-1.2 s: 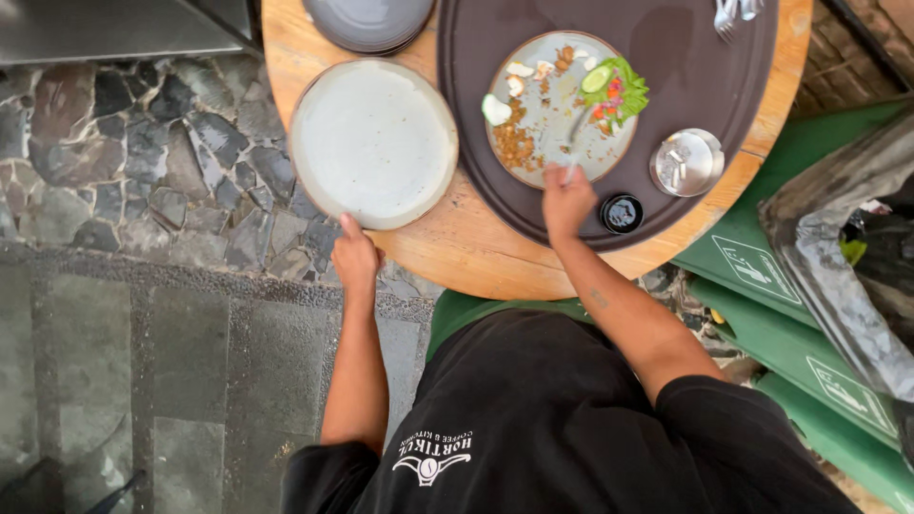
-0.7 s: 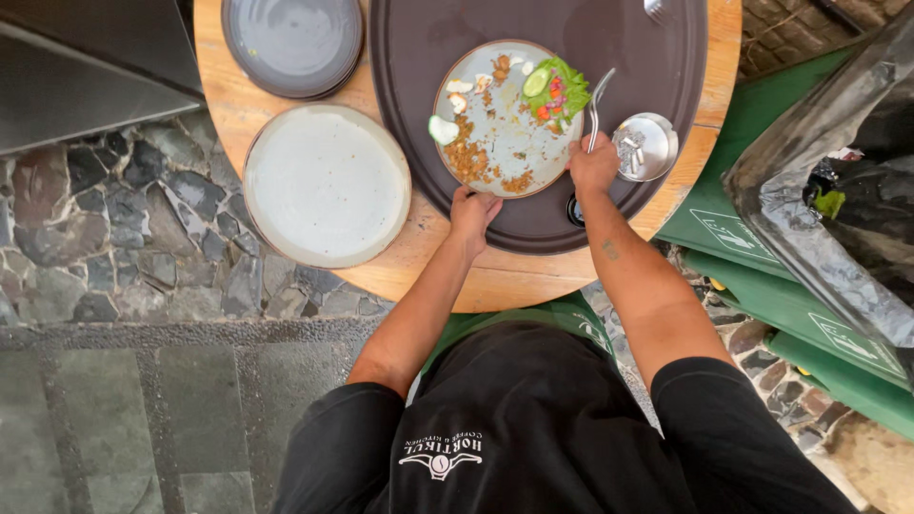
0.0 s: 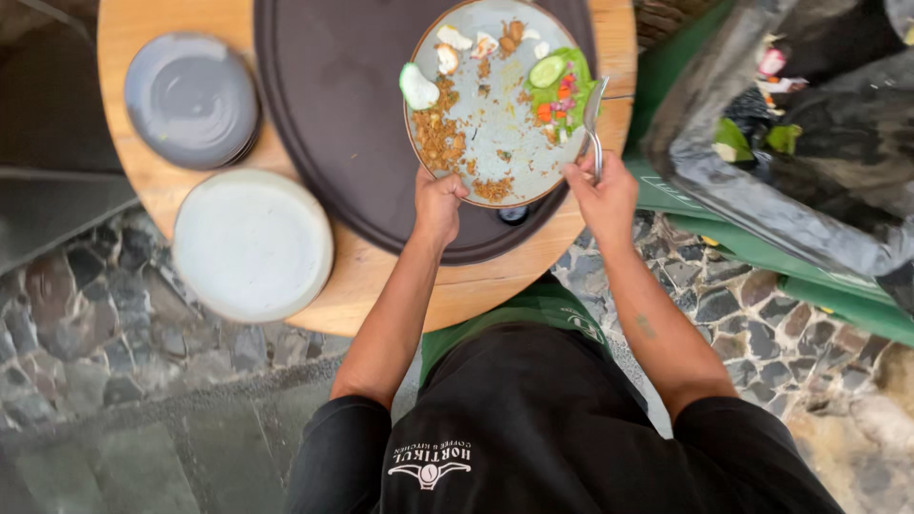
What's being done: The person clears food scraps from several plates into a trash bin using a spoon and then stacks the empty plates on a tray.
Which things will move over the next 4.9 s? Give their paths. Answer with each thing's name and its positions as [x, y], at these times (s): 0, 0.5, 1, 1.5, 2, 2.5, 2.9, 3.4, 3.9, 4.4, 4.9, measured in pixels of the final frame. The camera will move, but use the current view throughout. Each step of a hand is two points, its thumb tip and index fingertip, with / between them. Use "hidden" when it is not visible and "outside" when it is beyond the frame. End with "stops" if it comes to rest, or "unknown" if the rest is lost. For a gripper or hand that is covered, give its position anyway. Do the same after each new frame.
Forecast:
grey plate with brown rim: [497, 100] [748, 86] [816, 88] [790, 67] [794, 77] [829, 80] [842, 85] [844, 74] [839, 61] [815, 76] [872, 106]
metal fork: [594, 128] [824, 129] [797, 176] [820, 151] [771, 116] [823, 102] [828, 92] [827, 117] [795, 135] [849, 136] [865, 183]
left hand: [462, 186]/[454, 149] [665, 122]/[681, 90] [751, 93]/[749, 71] [745, 52]/[742, 41] [736, 45]/[733, 40] [794, 72]/[773, 51] [805, 73]/[783, 43] [803, 68]/[779, 33] [797, 50]/[773, 19] [787, 33]/[768, 19] [793, 108]/[791, 81]
right hand: [574, 167]/[587, 171] [827, 166]/[837, 132] [816, 214]/[816, 184] [820, 174]/[824, 156] [786, 150]/[791, 121] [811, 121]/[802, 113] [820, 114]/[822, 102] [810, 143]/[811, 134] [814, 168]/[828, 148] [835, 157]/[820, 162] [861, 170]/[835, 160]

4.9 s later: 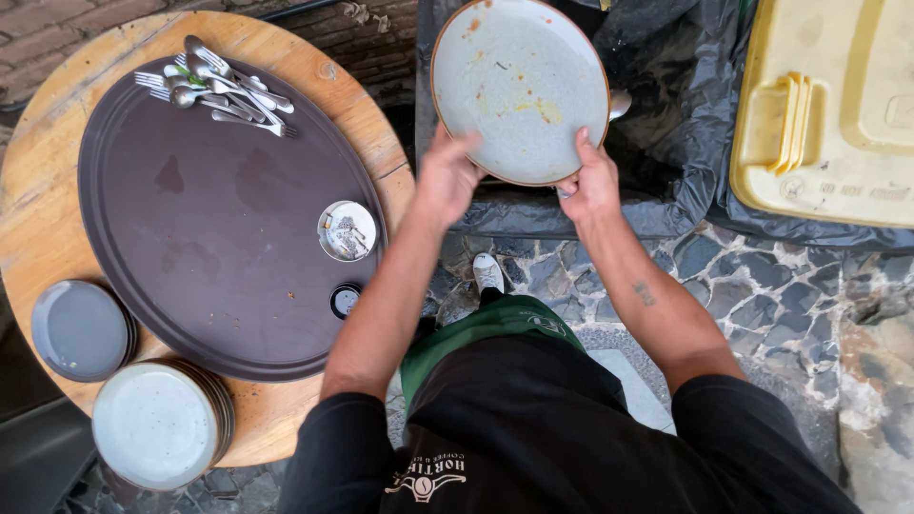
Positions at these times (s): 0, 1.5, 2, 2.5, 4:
grey plate with brown rim: [520, 91] [508, 124] [496, 119] [490, 106] [212, 430]
metal fork: [600, 131] [501, 91] [509, 91] [495, 138] [216, 364]
left hand: [460, 124]/[470, 98] [459, 133]/[467, 100] [459, 136]/[449, 83] [455, 127]/[437, 74] [214, 486]/[213, 488]
right hand: [586, 125]/[570, 125] [535, 124]/[532, 104] [538, 119]/[536, 99] [529, 154]/[527, 136] [238, 382]/[241, 377]

